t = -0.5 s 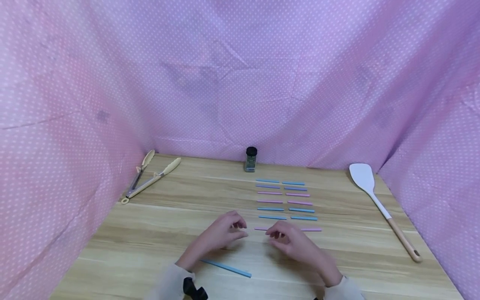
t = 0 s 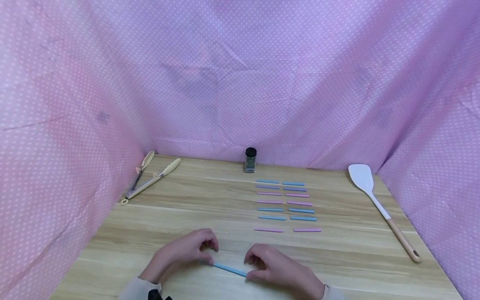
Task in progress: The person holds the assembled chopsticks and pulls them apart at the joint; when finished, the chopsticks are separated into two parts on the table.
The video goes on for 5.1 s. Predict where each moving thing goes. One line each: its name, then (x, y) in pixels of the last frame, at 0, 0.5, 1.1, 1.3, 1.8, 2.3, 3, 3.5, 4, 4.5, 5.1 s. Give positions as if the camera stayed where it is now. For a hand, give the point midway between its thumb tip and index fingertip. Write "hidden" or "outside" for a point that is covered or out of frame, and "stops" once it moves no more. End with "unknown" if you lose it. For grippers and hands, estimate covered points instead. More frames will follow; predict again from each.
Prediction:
blue chopstick half (thin tip section): (207, 262) (208, 261) (217, 238) (227, 229) (241, 219) (243, 217) (243, 214) (242, 213) (242, 213) (198, 192) (216, 205)
blue chopstick half (thick handle section): (235, 271) (236, 271) (248, 243) (257, 234) (268, 224) (269, 222) (271, 219) (271, 218) (273, 219) (312, 208) (317, 217)
left hand: (214, 258) (205, 263) (216, 241) (226, 232) (244, 223) (250, 223) (248, 220) (248, 218) (248, 218) (202, 195) (221, 209)
right hand: (244, 273) (244, 280) (255, 250) (262, 239) (258, 227) (258, 225) (262, 223) (263, 221) (266, 221) (306, 212) (315, 219)

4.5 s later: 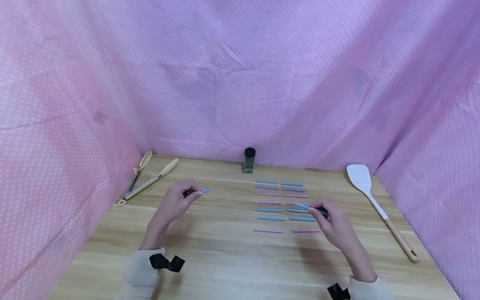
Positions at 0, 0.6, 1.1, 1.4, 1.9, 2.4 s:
blue chopstick half (thin tip section): (197, 193) (215, 206) (249, 233) (262, 242) (267, 244) hidden
blue chopstick half (thick handle section): (311, 209) (317, 218) (315, 234) (314, 241) (314, 243) hidden
left hand: (200, 196) (220, 210) (252, 236) (266, 245) (271, 247) unknown
right hand: (305, 213) (314, 220) (313, 237) (311, 245) (311, 247) unknown

